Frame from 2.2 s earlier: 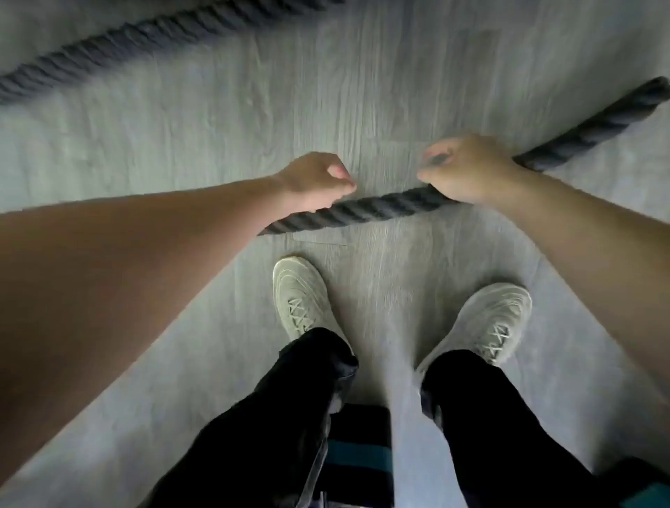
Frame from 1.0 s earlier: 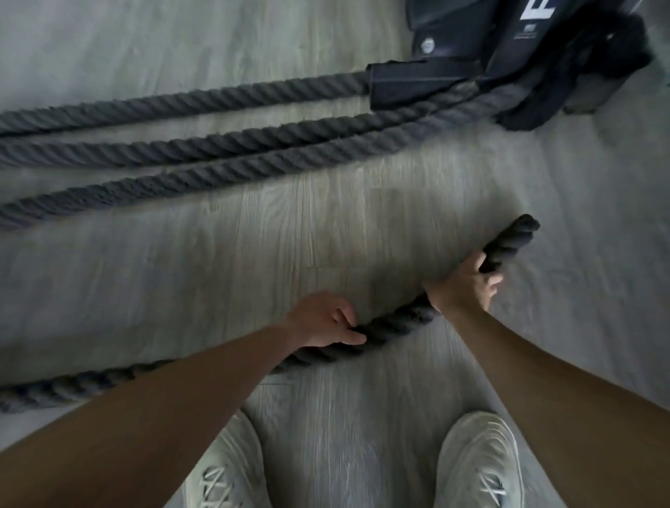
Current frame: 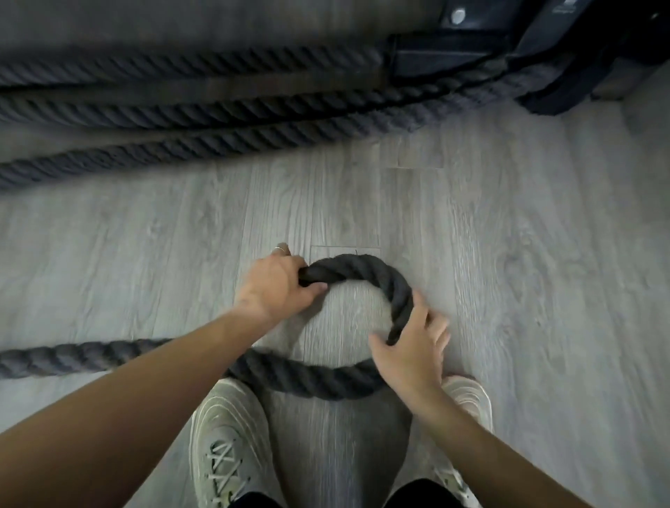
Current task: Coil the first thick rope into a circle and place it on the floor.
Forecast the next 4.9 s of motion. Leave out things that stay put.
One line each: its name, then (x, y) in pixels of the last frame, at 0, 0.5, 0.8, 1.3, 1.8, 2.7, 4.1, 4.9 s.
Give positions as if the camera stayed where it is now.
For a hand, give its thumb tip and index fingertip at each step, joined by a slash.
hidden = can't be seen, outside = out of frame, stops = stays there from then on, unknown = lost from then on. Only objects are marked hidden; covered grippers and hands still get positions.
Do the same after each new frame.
thick dark gray rope: (330, 381) (323, 355) (302, 359) (339, 308) (345, 304) (319, 321) (320, 329) (323, 330)
left hand: (327, 281)/(303, 269) (318, 276)/(296, 305) (321, 278)/(302, 308) (333, 253)/(346, 212) (328, 290)/(295, 256) (325, 243)/(315, 218) (314, 270)/(283, 224) (327, 257)/(301, 225)
right hand: (373, 332)/(416, 287) (355, 289)/(389, 241) (303, 338)/(366, 268) (342, 323)/(372, 272) (383, 282)/(405, 266) (332, 286)/(361, 229) (336, 287)/(368, 246) (342, 291)/(390, 236)

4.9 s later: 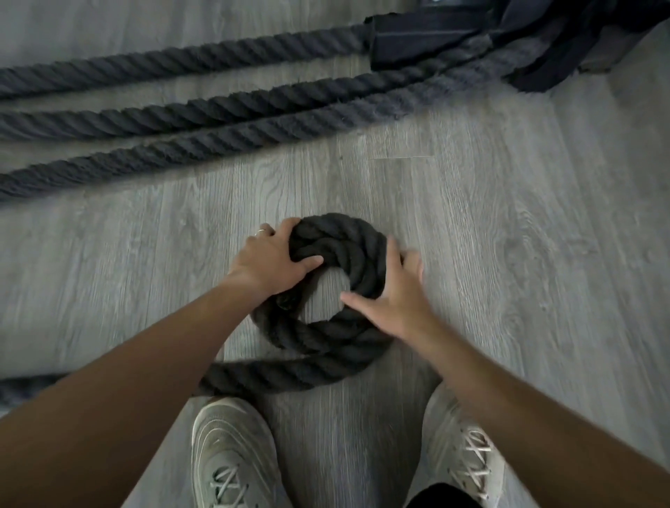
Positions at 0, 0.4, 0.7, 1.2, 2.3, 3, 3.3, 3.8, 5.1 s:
thick dark gray rope: (322, 335) (324, 340) (319, 340) (335, 303) (339, 311) (333, 313) (328, 317) (322, 313) (322, 311)
left hand: (320, 258)/(289, 226) (302, 274)/(251, 275) (311, 268)/(278, 212) (307, 280)/(254, 263) (288, 277)/(260, 275) (286, 270)/(248, 248) (264, 286)/(242, 301) (244, 263)/(231, 257) (249, 282)/(212, 263)
right hand: (339, 293)/(384, 230) (337, 283)/(396, 234) (343, 301)/(402, 257) (361, 254)/(384, 216) (377, 244)/(410, 218) (395, 267)/(404, 262) (376, 221)/(394, 217) (400, 274)/(410, 267) (404, 245)/(419, 243)

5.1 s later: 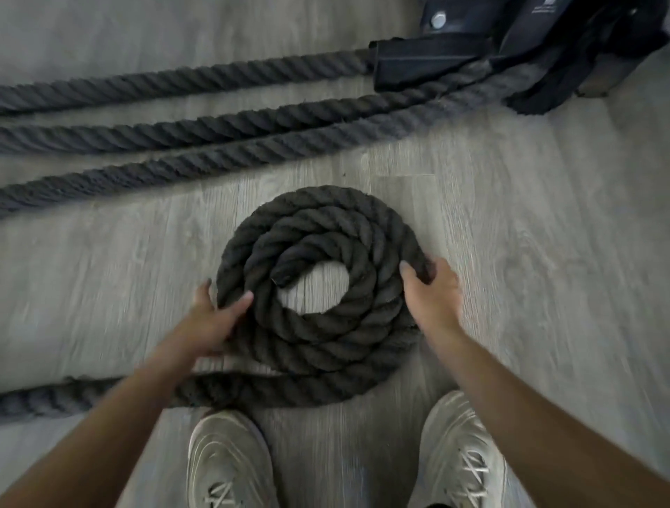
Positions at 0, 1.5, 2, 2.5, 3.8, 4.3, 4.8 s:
thick dark gray rope: (322, 326) (326, 319) (328, 316) (320, 300) (315, 295) (320, 305) (317, 309)
left hand: (251, 295)/(215, 275) (270, 331)/(247, 330) (239, 259)/(223, 239) (235, 285)/(200, 281) (228, 296)/(201, 279) (223, 252)/(202, 233) (249, 332)/(211, 333)
right hand: (404, 262)/(419, 259) (404, 229)/(418, 227) (409, 316)/(440, 294) (410, 256)/(426, 247) (409, 256)/(414, 250) (407, 321)/(438, 302) (414, 223)/(424, 219)

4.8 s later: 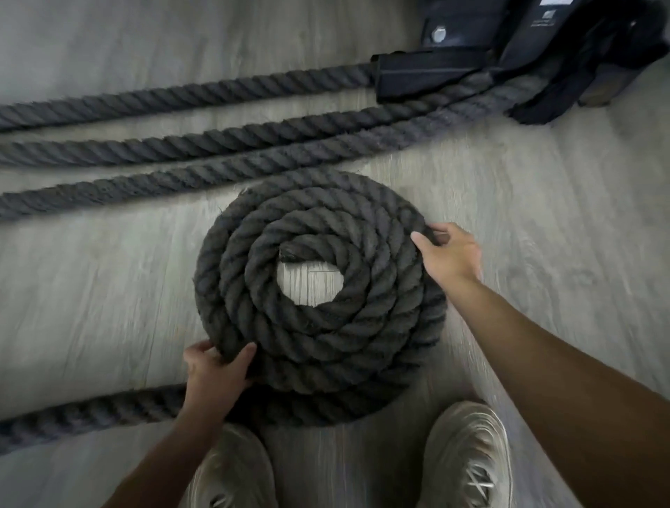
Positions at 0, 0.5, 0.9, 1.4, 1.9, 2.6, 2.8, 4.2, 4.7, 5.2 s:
thick dark gray rope: (319, 318) (322, 316) (320, 315) (325, 311) (328, 315) (338, 318) (338, 317) (326, 290) (333, 290) (338, 295)
left hand: (252, 341)/(214, 342) (216, 261)/(197, 244) (238, 336)/(198, 322) (219, 257)/(204, 250) (245, 311)/(208, 284) (266, 344)/(236, 324) (243, 286)/(208, 276) (227, 331)/(201, 306) (216, 252)/(193, 235) (251, 331)/(204, 302)
right hand: (415, 233)/(426, 229) (416, 325)/(446, 300) (422, 234)/(433, 230) (417, 317)/(449, 298) (434, 254)/(445, 251) (440, 223)/(451, 224) (450, 261)/(465, 256) (450, 256)/(465, 249) (426, 335)/(462, 317) (458, 249)/(478, 238)

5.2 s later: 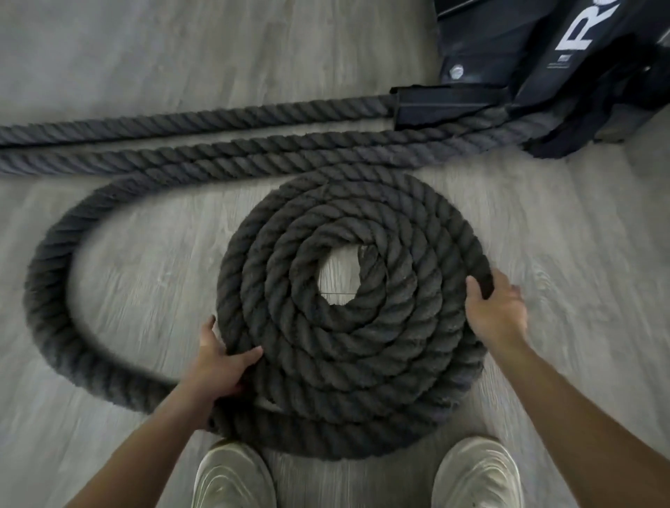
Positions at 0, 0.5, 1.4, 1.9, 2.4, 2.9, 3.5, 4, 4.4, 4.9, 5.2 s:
thick dark gray rope: (351, 317) (355, 314) (343, 317) (340, 317) (344, 322) (359, 325) (405, 308) (423, 306) (481, 310) (531, 305) (578, 309)
left hand: (262, 349)/(218, 317) (238, 285)/(215, 257) (231, 302)/(204, 278) (227, 284)/(196, 260) (258, 350)/(219, 299) (240, 287)/(213, 261) (287, 297)/(259, 288) (296, 300)/(268, 262) (353, 308)/(329, 300) (409, 322)/(376, 305) (427, 270)/(399, 259)
right hand: (472, 277)/(492, 268) (458, 347)/(495, 322) (461, 331)/(489, 310) (461, 335)/(489, 318) (487, 280)/(506, 264) (435, 343)/(495, 335) (493, 297)/(534, 288) (471, 334)/(521, 309) (573, 327)/(605, 306) (623, 339)/(638, 315) (596, 345)/(629, 331)

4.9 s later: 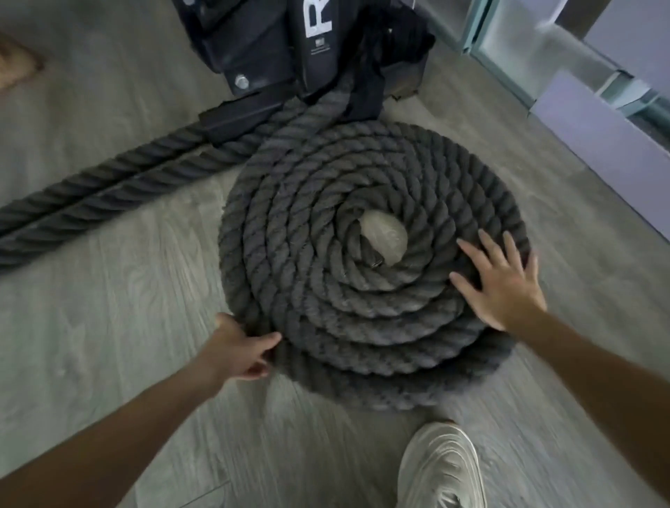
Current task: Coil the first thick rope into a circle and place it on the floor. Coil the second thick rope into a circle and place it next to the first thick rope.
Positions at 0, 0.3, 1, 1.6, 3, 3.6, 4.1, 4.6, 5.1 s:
thick dark gray rope: (372, 274) (405, 261) (454, 218) (468, 199) (434, 210) stops
thick dark gray rope: (126, 195) (126, 195) (126, 195) (126, 195) (22, 273) outside (219, 487) (219, 504) outside
left hand: (284, 338)/(252, 335) (283, 280)/(261, 279) (364, 295)/(345, 271) (389, 296)/(355, 254) (107, 291)/(94, 269) (239, 433)/(221, 439) (217, 414)/(213, 407) (184, 384)/(170, 382) (197, 363)/(175, 371)
right hand: (460, 265)/(468, 237) (441, 280)/(465, 254) (498, 234)/(507, 212) (427, 257)/(452, 210) (195, 233)/(180, 217) (236, 388)/(259, 386) (281, 363)/(298, 319) (272, 367)/(243, 322) (200, 486)/(242, 379)

